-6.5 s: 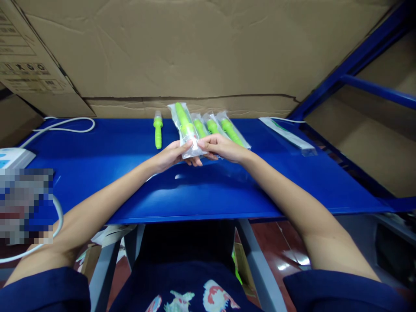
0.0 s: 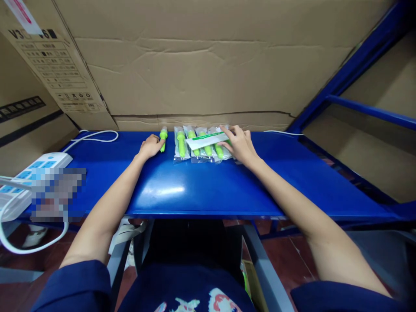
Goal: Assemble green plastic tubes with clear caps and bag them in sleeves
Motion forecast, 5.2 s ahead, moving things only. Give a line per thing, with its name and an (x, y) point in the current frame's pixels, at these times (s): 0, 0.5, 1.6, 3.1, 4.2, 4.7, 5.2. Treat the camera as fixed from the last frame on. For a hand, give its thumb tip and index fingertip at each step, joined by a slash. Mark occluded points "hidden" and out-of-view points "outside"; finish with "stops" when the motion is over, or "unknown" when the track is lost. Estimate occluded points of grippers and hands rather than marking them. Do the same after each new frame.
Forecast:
green tube with clear cap: (163, 139) (179, 127) (228, 122) (212, 135) (197, 148) (186, 142) (184, 138)
clear sleeve with paper insert: (208, 140) (211, 141) (212, 141) (154, 127) (174, 126) (163, 128) (167, 124)
left hand: (164, 139)/(161, 144) (178, 135)/(178, 143) (198, 158)/(200, 141) (179, 133)/(166, 131) (199, 145)/(193, 142) (184, 133)/(178, 134) (194, 138)/(187, 137)
right hand: (221, 139)/(219, 130) (225, 140)/(221, 127) (227, 137)/(230, 116) (215, 148)/(214, 135) (205, 159)/(210, 136) (210, 154)/(207, 148) (208, 155)/(208, 151)

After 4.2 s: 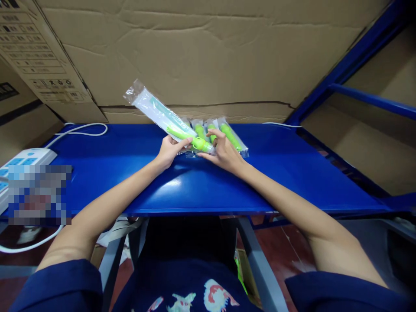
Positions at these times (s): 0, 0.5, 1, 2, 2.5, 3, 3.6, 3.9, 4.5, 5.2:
green tube with clear cap: (192, 141) (180, 135) (177, 131) (179, 127) (183, 127) (183, 130) (189, 140) (190, 138) (193, 139) (200, 126)
clear sleeve with paper insert: (165, 118) (153, 120) (157, 115) (179, 129) (183, 131) (184, 134) (191, 144) (194, 143) (196, 146) (202, 128)
left hand: (193, 138)/(187, 135) (177, 125)/(171, 127) (187, 131)/(181, 130) (203, 154)/(198, 155) (200, 158)/(196, 158) (195, 155)/(194, 156) (202, 159)/(202, 162) (197, 137)/(194, 127) (201, 150)/(199, 143) (197, 152)/(193, 127)
right hand: (200, 153)/(205, 128) (206, 147)/(202, 141) (203, 149)/(203, 144) (202, 154)/(192, 143) (199, 156)/(194, 145) (197, 161)/(194, 152) (203, 157)/(204, 160) (205, 148)/(207, 153) (201, 144)/(206, 150) (199, 155)/(202, 146)

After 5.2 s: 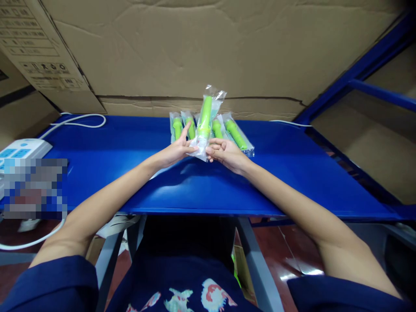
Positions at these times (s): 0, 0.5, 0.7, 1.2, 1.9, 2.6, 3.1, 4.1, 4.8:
green tube with clear cap: (205, 121) (214, 105) (211, 109) (213, 114) (232, 108) (161, 142) (160, 143) (161, 127) (160, 128)
clear sleeve with paper insert: (207, 123) (217, 106) (214, 109) (215, 114) (234, 108) (161, 139) (158, 143) (161, 127) (160, 126)
left hand: (200, 149)/(197, 122) (207, 147)/(205, 142) (209, 144)/(203, 146) (211, 147)/(205, 150) (210, 153)/(204, 142) (160, 102)/(160, 114) (154, 114)/(145, 115) (181, 149)/(169, 150) (177, 143)/(179, 135)
right hand: (203, 153)/(206, 142) (203, 152)/(212, 138) (205, 146)/(207, 139) (205, 152)/(199, 144) (205, 146)/(206, 137) (204, 148)/(203, 130) (206, 145)/(205, 135) (204, 153)/(199, 154) (203, 155)/(198, 156)

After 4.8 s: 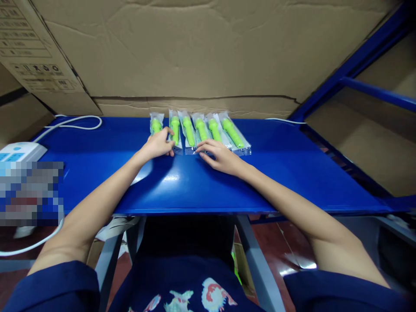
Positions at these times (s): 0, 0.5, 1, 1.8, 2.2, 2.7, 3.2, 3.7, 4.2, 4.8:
green tube with clear cap: (157, 128) (159, 129) (160, 129) (159, 127) (158, 129) (146, 135) (151, 125) (189, 123) (197, 122) (193, 124)
clear sleeve with paper insert: (157, 127) (159, 129) (160, 130) (159, 128) (158, 129) (148, 134) (151, 124) (188, 124) (193, 124) (191, 129)
left hand: (174, 143)/(176, 135) (173, 139)/(167, 122) (172, 142)/(167, 123) (171, 139)/(171, 126) (163, 139)/(157, 126) (151, 128)/(145, 129) (156, 114)/(143, 101) (180, 125)/(160, 106) (154, 109)/(151, 115) (159, 130)/(156, 124)
right hand: (200, 154)/(196, 155) (198, 159)/(192, 146) (203, 145)/(199, 131) (225, 134)/(226, 119) (238, 125)/(242, 116) (234, 129)/(237, 117) (216, 134)/(215, 128) (197, 139)/(198, 132) (206, 134)/(207, 131) (208, 135)/(204, 133)

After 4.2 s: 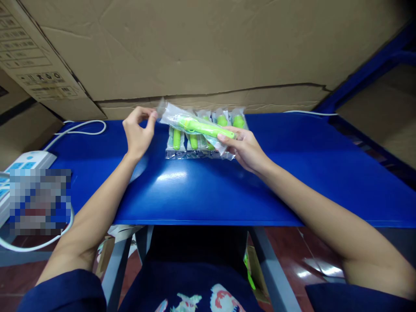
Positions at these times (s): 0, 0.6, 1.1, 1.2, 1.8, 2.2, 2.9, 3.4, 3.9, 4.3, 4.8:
green tube with clear cap: (177, 135) (177, 135) (177, 135) (177, 135) (177, 135) (177, 135) (172, 128) (198, 131) (200, 136) (193, 140) (196, 139)
clear sleeve with paper insert: (177, 137) (177, 137) (177, 137) (177, 137) (177, 137) (177, 137) (172, 129) (197, 132) (201, 137) (194, 140) (195, 140)
green tube with clear cap: (201, 127) (194, 132) (158, 111) (141, 106) (143, 127) (145, 138) (142, 143) stops
clear sleeve with paper insert: (197, 128) (195, 133) (209, 126) (221, 111) (297, 118) (305, 129) stops
left hand: (155, 112)/(152, 118) (161, 134)/(158, 127) (121, 97)/(133, 101) (107, 105)/(120, 103) unknown
right hand: (213, 138)/(214, 132) (215, 138)/(211, 135) (230, 128)/(225, 129) (247, 116)/(243, 112) (302, 130)/(326, 128) (308, 129)/(326, 131) (236, 120)/(236, 125) (207, 153)/(205, 138) (212, 154)/(205, 138) (209, 158)/(198, 142) (211, 151)/(205, 138)

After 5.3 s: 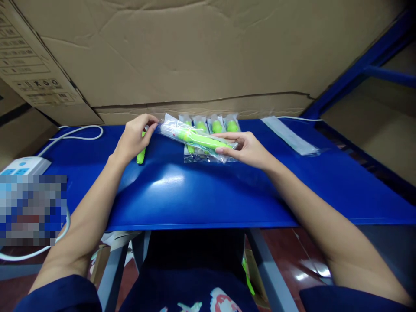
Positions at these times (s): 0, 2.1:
clear sleeve with paper insert: (198, 140) (288, 133)
right hand: (213, 151)/(207, 139) (290, 127)/(306, 125)

